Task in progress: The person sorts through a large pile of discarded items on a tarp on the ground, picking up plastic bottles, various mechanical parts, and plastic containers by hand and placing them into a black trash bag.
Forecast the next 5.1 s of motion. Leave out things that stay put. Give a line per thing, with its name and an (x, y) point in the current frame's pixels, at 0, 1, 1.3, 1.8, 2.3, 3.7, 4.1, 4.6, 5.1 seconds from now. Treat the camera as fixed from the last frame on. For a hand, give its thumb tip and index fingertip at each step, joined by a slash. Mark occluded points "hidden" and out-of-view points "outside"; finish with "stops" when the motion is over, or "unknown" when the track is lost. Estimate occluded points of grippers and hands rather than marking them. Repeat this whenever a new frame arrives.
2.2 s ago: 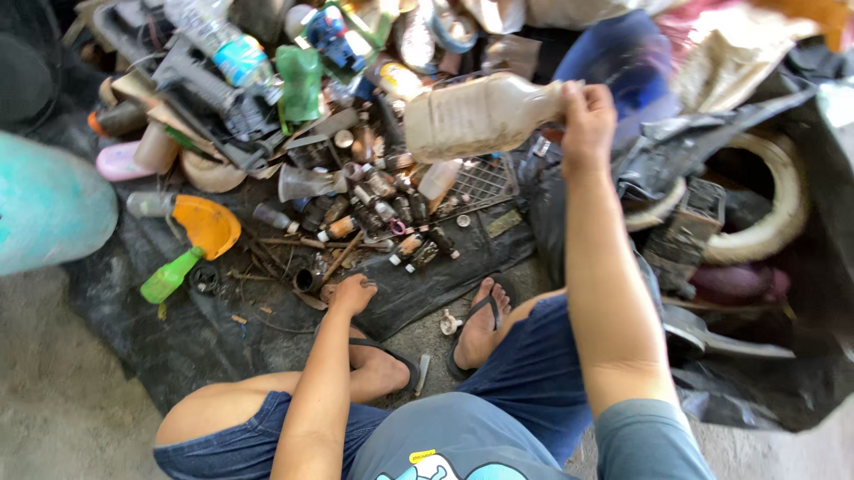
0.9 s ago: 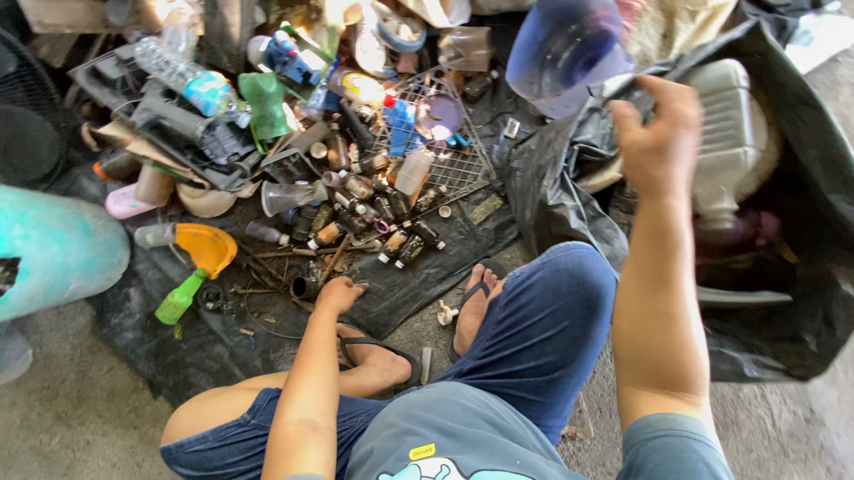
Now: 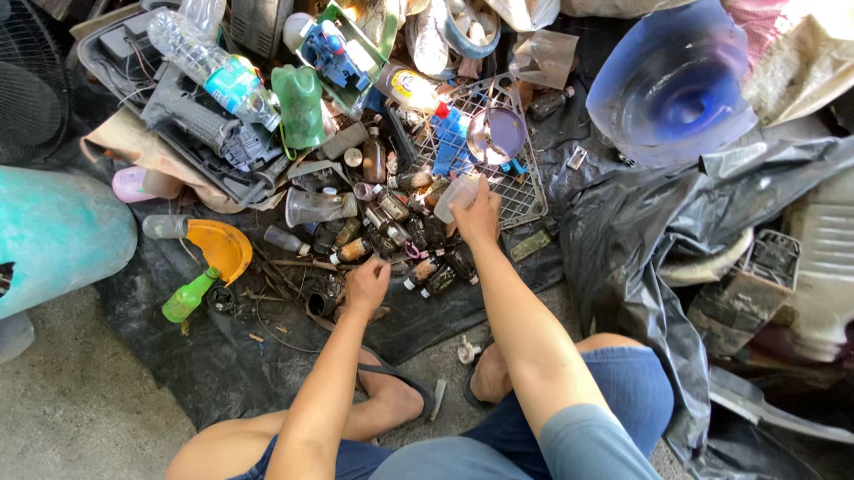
small frosted plastic container: (456, 197) (446, 200) (434, 191) (443, 232) outside hidden hidden hidden hidden
narrow dark plastic piece: (363, 163) (388, 159) (389, 214) (404, 230) (823, 313) hidden hidden hidden hidden
left hand: (388, 269)/(386, 266) (411, 185)/(406, 175) (383, 227)/(390, 230) (402, 264)/(407, 247) (351, 282)/(353, 265) (335, 283)/(338, 276) (347, 276)/(350, 272) (327, 260)/(328, 258) (264, 192)/(246, 169)
right hand: (452, 208)/(484, 179) (445, 206)/(463, 209) (440, 198)/(452, 202) (424, 265)/(440, 246) (797, 341)/(840, 340) outside (470, 248)/(483, 215) (424, 291)/(432, 273) (424, 285)/(432, 263)

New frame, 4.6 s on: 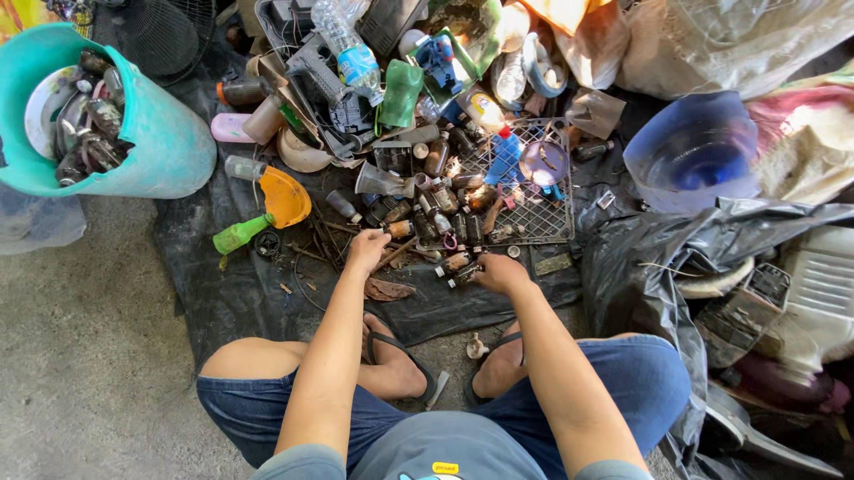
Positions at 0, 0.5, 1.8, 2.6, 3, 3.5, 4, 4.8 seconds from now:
black ribbed mechanical part: hidden hidden (471, 213) (480, 214) (484, 209) (597, 201) (790, 187) hidden
flat gray rectangular panel: hidden hidden (406, 144) (397, 172) (421, 200) (488, 224) (768, 268) (821, 397)
left hand: (393, 232)/(390, 233) (360, 160)/(352, 136) (477, 250)/(477, 248) (385, 185)/(382, 174) (413, 218)/(403, 209) (468, 263)/(474, 244) (415, 264)/(414, 244) (404, 272)/(399, 253)
right hand: (472, 277)/(480, 265) (472, 274)/(480, 258) (478, 230)/(475, 231) (481, 237)/(488, 226) (482, 222)/(486, 222) (497, 221)/(499, 206) (766, 274)/(789, 241) (817, 381)/outside

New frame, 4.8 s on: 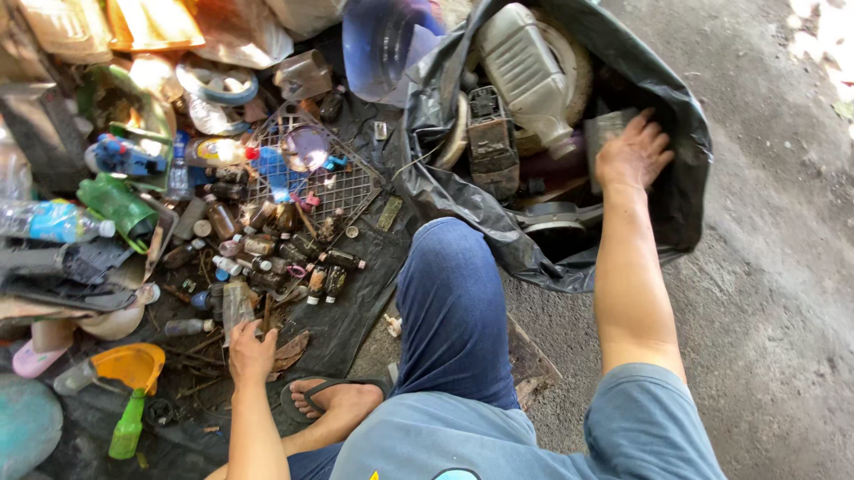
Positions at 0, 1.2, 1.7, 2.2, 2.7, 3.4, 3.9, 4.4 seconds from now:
flat gray rectangular panel: (608, 144) hidden hidden hidden hidden hidden (600, 170) (600, 170)
dark gray toy gun: (33, 263) (33, 263) (55, 264) (237, 249) (250, 238) (254, 230) (278, 238) (170, 239)
white toy car with dark underside: (91, 263) (91, 263) (91, 263) (91, 263) (77, 263) (66, 256) (189, 265) (225, 250)
left hand: (273, 331)/(258, 320) (141, 281)/(126, 284) (108, 255)/(111, 265) (300, 258)/(298, 267) (125, 268)/(122, 270) (108, 280)/(72, 282) (253, 276)/(227, 277) (285, 286)/(270, 272)
right hand: (603, 133)/(646, 110) (303, 261)/(299, 241) (298, 268)/(289, 247) (259, 278)/(246, 230) (276, 269)/(291, 228) (280, 246)/(294, 239) (286, 229)/(281, 227) (247, 238)/(246, 228)

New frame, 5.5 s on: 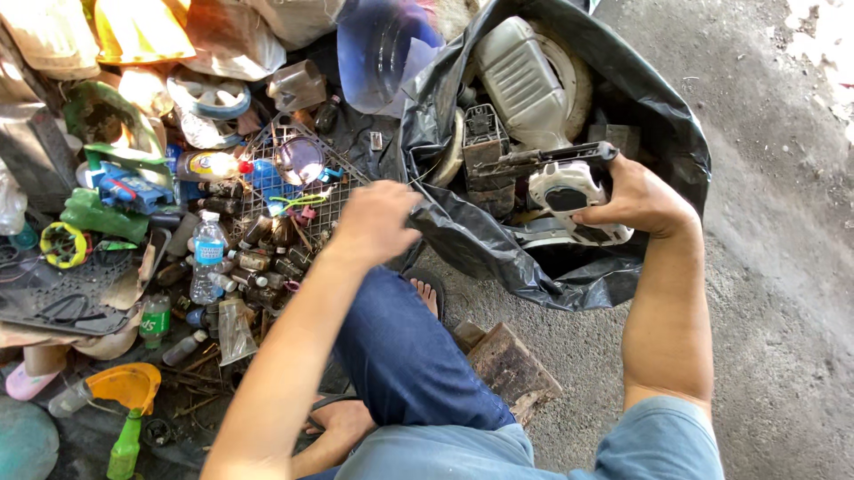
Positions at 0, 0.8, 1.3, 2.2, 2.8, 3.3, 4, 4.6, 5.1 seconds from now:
dark gray toy gun: (540, 161) (449, 190) (449, 169) (469, 162) stops
white toy car with dark underside: (576, 200) (441, 207) (443, 217) (444, 206) stops
yellow and red toy wheel: (64, 245) (64, 245) (64, 245) (64, 245) (64, 245) (64, 245) (208, 267) (273, 279) (300, 275)
left hand: (409, 235)/(411, 203) (416, 246)/(411, 253) (417, 233)/(415, 240) (293, 268)/(288, 260) (264, 306)/(255, 303) (150, 243)/(135, 245) (186, 279)/(175, 278) (253, 291)/(242, 269) (276, 277)/(280, 268)
right hand: (577, 219)/(581, 162) (443, 231)/(478, 160) (446, 190)/(472, 159) (310, 174)/(330, 153) (292, 296)/(300, 274) (295, 294)/(295, 273) (255, 277)/(251, 243) (247, 279)/(254, 265) (273, 308)/(257, 255)

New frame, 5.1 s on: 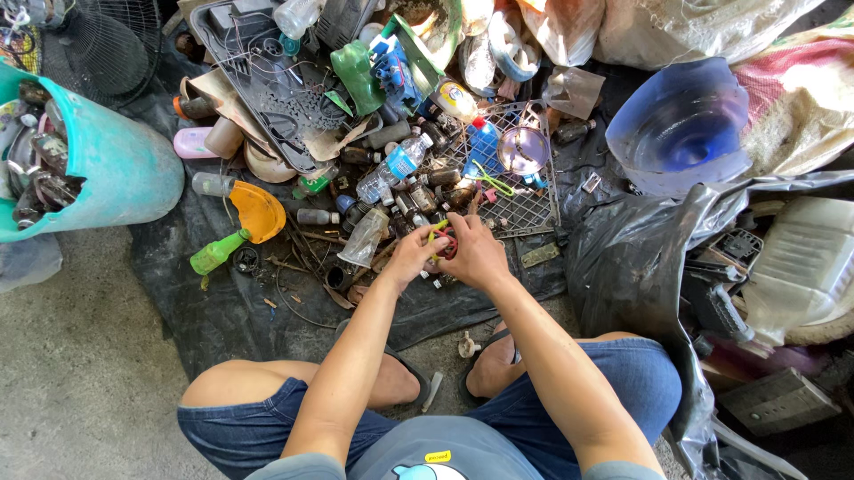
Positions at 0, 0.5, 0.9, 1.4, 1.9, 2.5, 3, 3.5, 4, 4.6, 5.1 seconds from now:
yellow and red toy wheel: (443, 243) (454, 240) (457, 222) (544, 195) (509, 180) (509, 180) (509, 180) (509, 180) (524, 178) (497, 210) (571, 200)
clear water bottle with blue label: (394, 169) (405, 163) (383, 167) (488, 206) (763, 307) (756, 337) (747, 350) stops
clear plastic cup: (363, 237) (363, 237) (363, 237) (363, 237) (363, 237) (363, 237) (363, 237) (354, 229) (364, 227) (409, 214) (563, 241)
left hand: (442, 238)/(443, 230) (397, 199)/(374, 166) (397, 194)/(384, 193) (488, 239)/(479, 223) (721, 337)/(715, 286) (462, 211)/(461, 213) (423, 277)/(414, 274) (379, 249)/(362, 233) (368, 243)/(344, 220) (415, 225)/(409, 226) (495, 237)/(486, 209)
right hand: (432, 267)/(452, 214) (438, 248)/(460, 205) (445, 219)/(476, 186) (580, 214)/(597, 188) (785, 335)/(777, 310) (728, 353)/(802, 337) (648, 216)/(685, 177) (494, 202)/(499, 206) (500, 212)/(501, 194) (499, 198)/(499, 206) (552, 205)/(562, 200)

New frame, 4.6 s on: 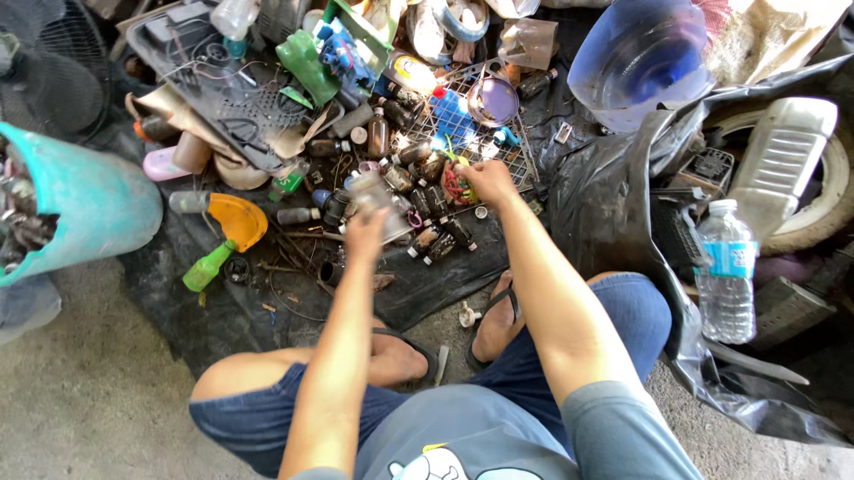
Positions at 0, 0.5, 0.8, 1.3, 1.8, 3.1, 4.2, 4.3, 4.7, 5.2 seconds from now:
yellow and red toy wheel: (460, 183) (513, 154) (778, 150) (796, 268) (810, 287) stops
clear plastic cup: (376, 203) (518, 201) (717, 229) (746, 307) (746, 307) (746, 307) (746, 307) (746, 307) hidden hidden
black pipe fitting: (330, 273) (330, 273) hidden hidden hidden (363, 236) (801, 243) (837, 254) (785, 296) (785, 296)
left hand: (384, 212)/(380, 214) (457, 207)/(446, 182) (385, 232)/(375, 220) (365, 245)/(356, 244) (356, 255)/(344, 252) (341, 220)/(348, 225) (343, 233)/(351, 236) (344, 232)/(351, 237) (360, 233)/(367, 235) (307, 229)/(307, 233)
right hand: (461, 171)/(465, 179) (499, 163)/(510, 157) (742, 160)/(739, 146) (770, 252)/(836, 242) (459, 184)/(482, 156) (379, 264)/(379, 224) (756, 239)/(798, 221) (797, 255)/(838, 240) (674, 190)/(712, 158) (443, 265)/(441, 236)

